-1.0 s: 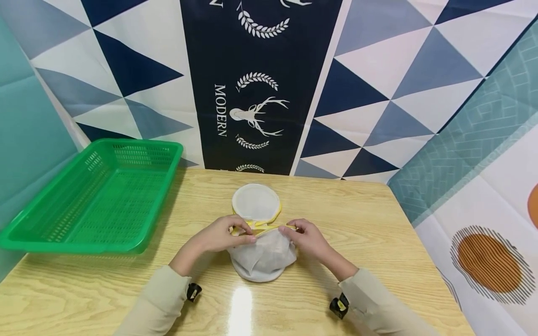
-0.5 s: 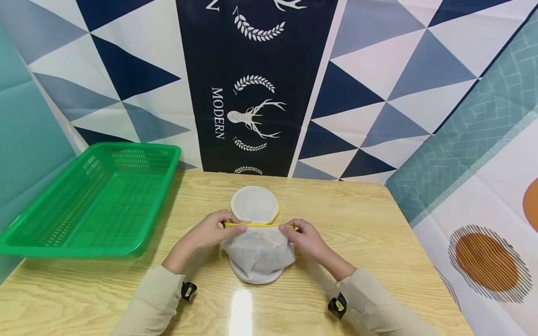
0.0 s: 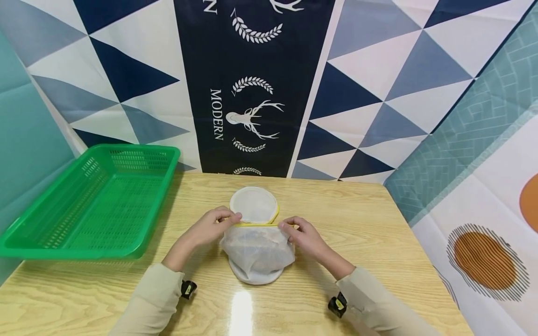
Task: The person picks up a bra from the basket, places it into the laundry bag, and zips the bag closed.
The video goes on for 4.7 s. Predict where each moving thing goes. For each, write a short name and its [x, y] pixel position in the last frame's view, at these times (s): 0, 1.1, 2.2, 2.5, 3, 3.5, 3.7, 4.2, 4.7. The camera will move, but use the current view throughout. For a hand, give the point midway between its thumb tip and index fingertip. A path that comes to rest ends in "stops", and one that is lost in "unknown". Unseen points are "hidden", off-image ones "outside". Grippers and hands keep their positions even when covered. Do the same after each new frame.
left hand: [248, 220] [230, 201] [232, 203] [235, 204] [237, 207] [237, 208] [236, 209] [240, 209] [243, 210]
right hand: [290, 224] [298, 211] [294, 210] [293, 211] [289, 215] [290, 216] [289, 217] [289, 217] [289, 210]

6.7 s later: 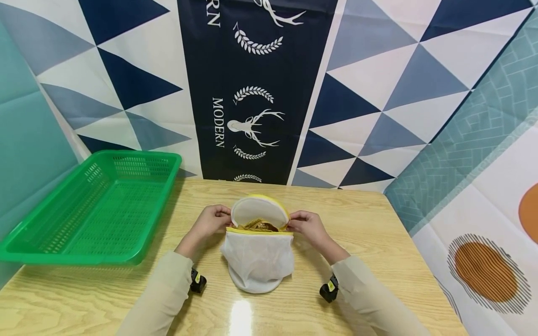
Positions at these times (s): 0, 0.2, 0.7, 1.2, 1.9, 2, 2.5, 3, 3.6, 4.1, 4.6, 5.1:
left hand: [242, 217] [241, 218] [239, 220] [238, 224] [237, 222] [238, 223] [241, 229] [241, 225] stops
right hand: [296, 220] [296, 222] [295, 224] [296, 226] [296, 225] [296, 225] [293, 228] [289, 230] [285, 231] [283, 232] [280, 231] [274, 229]

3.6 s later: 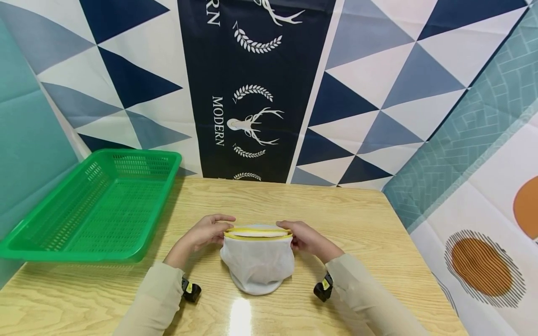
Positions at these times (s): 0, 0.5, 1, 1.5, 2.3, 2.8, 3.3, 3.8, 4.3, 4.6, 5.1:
left hand: [241, 223] [242, 222] [243, 220] [244, 220] [261, 220] [263, 219] [266, 217] [265, 213] [264, 212] stops
right hand: [284, 229] [282, 230] [279, 229] [274, 227] [274, 229] [274, 227] [267, 224] [268, 220] stops

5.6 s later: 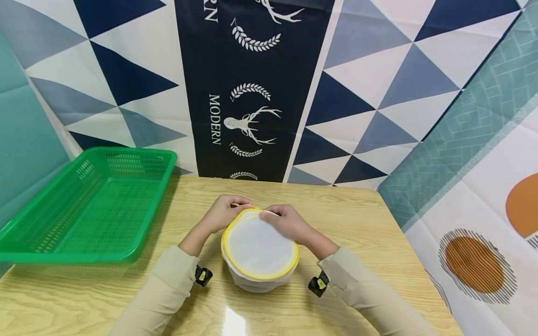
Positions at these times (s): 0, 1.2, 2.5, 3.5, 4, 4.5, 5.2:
left hand: [262, 207] [265, 202] [265, 199] [261, 198] stops
right hand: [268, 214] [272, 211] [273, 207] [274, 206] [273, 206] [274, 201] [274, 206]

